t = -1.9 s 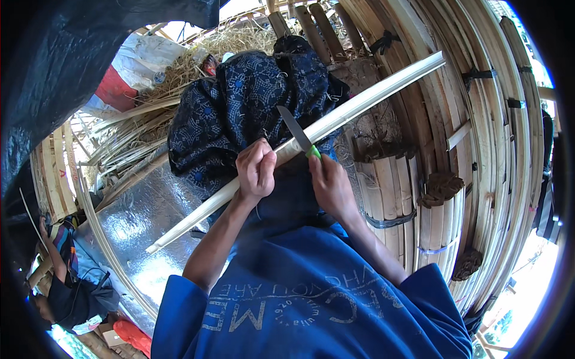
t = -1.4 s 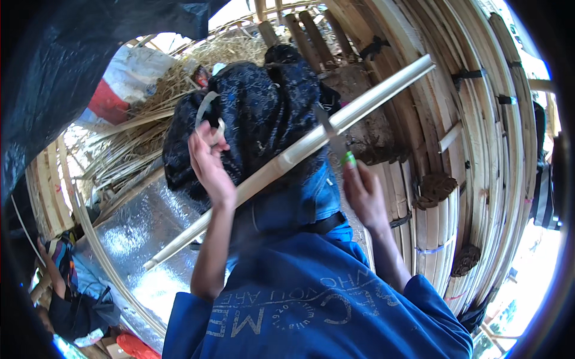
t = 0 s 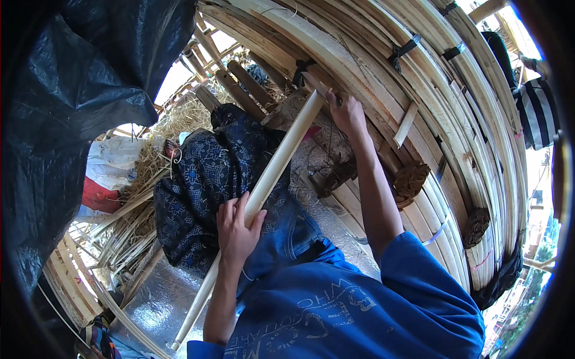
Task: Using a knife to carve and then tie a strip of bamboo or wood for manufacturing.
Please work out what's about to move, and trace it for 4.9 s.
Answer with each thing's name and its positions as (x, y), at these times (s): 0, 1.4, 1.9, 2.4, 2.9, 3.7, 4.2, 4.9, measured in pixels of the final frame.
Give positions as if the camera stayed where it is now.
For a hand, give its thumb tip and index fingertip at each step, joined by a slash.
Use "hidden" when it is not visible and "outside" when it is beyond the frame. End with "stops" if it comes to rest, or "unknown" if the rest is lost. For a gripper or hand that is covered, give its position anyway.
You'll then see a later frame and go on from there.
long split bamboo slat: (254, 203) (272, 178) stops
green-handled knife: (329, 94) (351, 77) (352, 97) (346, 77) (347, 76) (338, 81) (305, 128) (339, 75)
left hand: (262, 210)/(246, 193) (276, 184)/(261, 173) (269, 182)/(260, 172) (263, 179)/(261, 171) (262, 178)/(261, 174) (262, 178)/(261, 173) (262, 175)/(260, 172) (277, 177)/(264, 172)
right hand: (329, 92)/(334, 96) (353, 81)/(352, 93) (354, 101)/(352, 117) (349, 79)/(350, 91) (353, 75)/(352, 68) (344, 93)/(341, 77) (313, 133)/(307, 116) (340, 71)/(344, 87)

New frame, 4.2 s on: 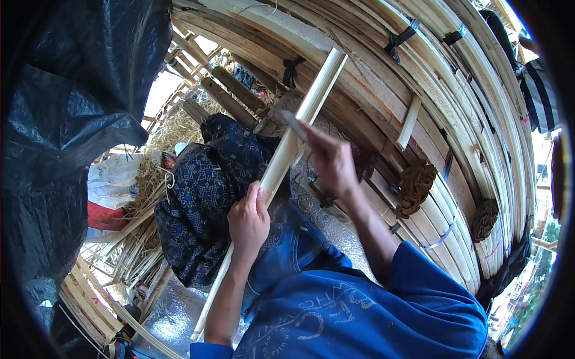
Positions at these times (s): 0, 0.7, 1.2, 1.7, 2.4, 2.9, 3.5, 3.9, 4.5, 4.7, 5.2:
long split bamboo slat: (268, 187) (269, 188) (270, 189) (266, 193) (265, 194) (265, 200) (258, 220) (260, 220) (262, 226) (259, 229) (263, 223)
green-handled knife: (304, 135) (337, 70) (319, 91) (330, 131) (275, 194) (279, 195) (276, 201) (295, 162) (280, 206) (326, 140) (292, 187)
left hand: (262, 189)/(260, 185) (277, 191)/(263, 185) (278, 191)/(263, 182) (270, 192)/(260, 183) (276, 198)/(266, 179) (280, 208)/(266, 184) (250, 248)/(236, 246) (251, 247)/(238, 250) stops
right hand: (313, 140)/(304, 122) (337, 67)/(343, 84) (324, 90)/(331, 108) (331, 145)/(330, 133) (284, 211)/(292, 206) (286, 210)/(298, 212) (291, 217)/(302, 213) (308, 180)/(316, 183) (295, 213)/(309, 213) (334, 159)/(347, 165) (307, 204)/(317, 202)

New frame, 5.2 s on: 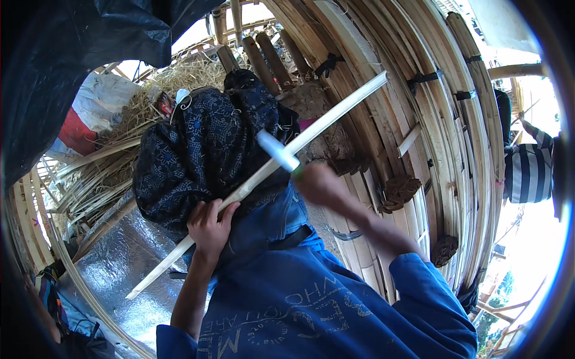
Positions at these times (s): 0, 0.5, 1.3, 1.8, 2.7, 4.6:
long split bamboo slat: (254, 181) (255, 180) (250, 187) (252, 189) (250, 192) (204, 213)
green-handled knife: (287, 161) (268, 176) (356, 104) (262, 186) (275, 178) (324, 175)
left hand: (238, 203)/(221, 204) (236, 203)/(221, 203) (234, 208)/(218, 209) (237, 206)/(223, 206) (241, 206)/(225, 207) (196, 252)/(198, 237)
right hand: (297, 180)/(306, 182) (280, 189)/(290, 192) (354, 123)/(355, 141) (276, 196)/(287, 202) (283, 197)/(293, 197) (314, 189)/(321, 197)

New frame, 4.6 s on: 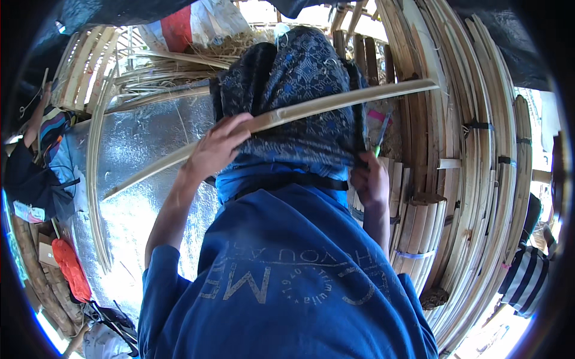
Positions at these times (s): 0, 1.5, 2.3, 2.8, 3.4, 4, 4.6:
long split bamboo slat: (268, 120) (278, 129) (300, 94) (289, 120) (282, 118) (295, 148) (261, 136)
green-handled knife: (379, 144) (379, 107) (309, 100) (375, 76) (298, 139) (376, 87) (314, 114)
left hand: (236, 149)/(249, 135) (288, 132)/(271, 126) (297, 107)/(307, 115) (288, 139)/(289, 144) (287, 133)/(288, 135) (298, 167)/(296, 169) (264, 122)/(278, 134)
right hand: (366, 152)/(368, 162) (377, 113)/(377, 124) (323, 112)/(325, 108) (373, 89)/(370, 99) (309, 149)/(315, 150) (375, 94)/(379, 102) (309, 135)/(318, 134)

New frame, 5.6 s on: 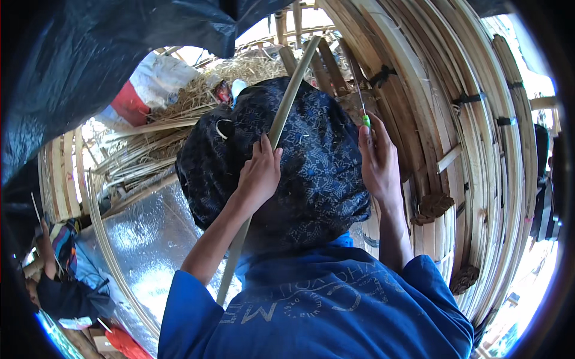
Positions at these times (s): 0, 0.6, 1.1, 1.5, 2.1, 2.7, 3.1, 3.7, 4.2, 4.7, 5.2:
long split bamboo slat: (265, 157) (261, 129) (276, 102) (348, 133) (356, 111) (344, 133) (347, 134) (361, 130) (357, 122) stops
green-handled knife: (365, 113) (375, 117) (407, 140) (427, 143) (414, 139) (421, 146) (422, 145) (418, 145) (450, 138) (455, 140) (468, 147)
thin curled bamboo sliver: hidden hidden hidden hidden hidden (420, 78) (420, 78) (420, 78) (420, 78) (420, 78) (456, 121)
left hand: (277, 145)/(261, 131) (281, 123)/(264, 97) (296, 107)/(287, 96) (363, 128)/(367, 138) (374, 129)/(370, 118) (369, 144)/(361, 118) (370, 138)/(360, 116) (392, 129)/(389, 101) (408, 136)/(422, 106) (430, 119)/(435, 113) (460, 122)/(462, 120)
right hand: (367, 125)/(367, 113) (375, 132)/(376, 122) (403, 147)/(401, 139) (424, 152)/(425, 157) (416, 161)/(420, 160) (420, 160)/(423, 163) (422, 156)/(420, 158) (419, 156)/(418, 161) (444, 150)/(456, 138) (448, 151)/(455, 135) (462, 160)/(466, 149)

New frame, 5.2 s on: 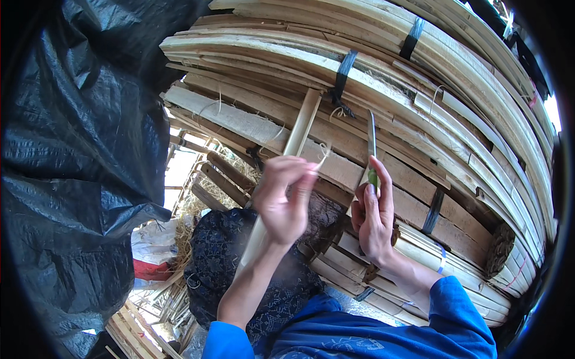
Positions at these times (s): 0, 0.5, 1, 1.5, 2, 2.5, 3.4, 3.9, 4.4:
green-handled knife: (372, 156) (345, 172) (364, 162) (366, 163) (315, 196) (317, 203) (336, 181) (332, 190) (335, 190)
thin curled bamboo sliver: (322, 160) (319, 173) (333, 167) (336, 159) (321, 172) (316, 175) (326, 195) (321, 215) (321, 218)
left hand: (311, 173)/(313, 166) (292, 197)/(291, 191) (320, 180)/(327, 164) (336, 180)/(330, 174) (301, 203)/(305, 201) (296, 203)/(298, 202) (316, 227)/(316, 219) (317, 231)/(312, 221) (286, 222)/(286, 217)
right hand: (371, 186)/(375, 158) (349, 188)/(350, 162) (369, 179)/(360, 169) (373, 175)/(359, 170) (333, 204)/(328, 221) (324, 216)/(333, 224) (323, 208)/(320, 202) (323, 220)/(323, 221) (323, 215)/(325, 219)

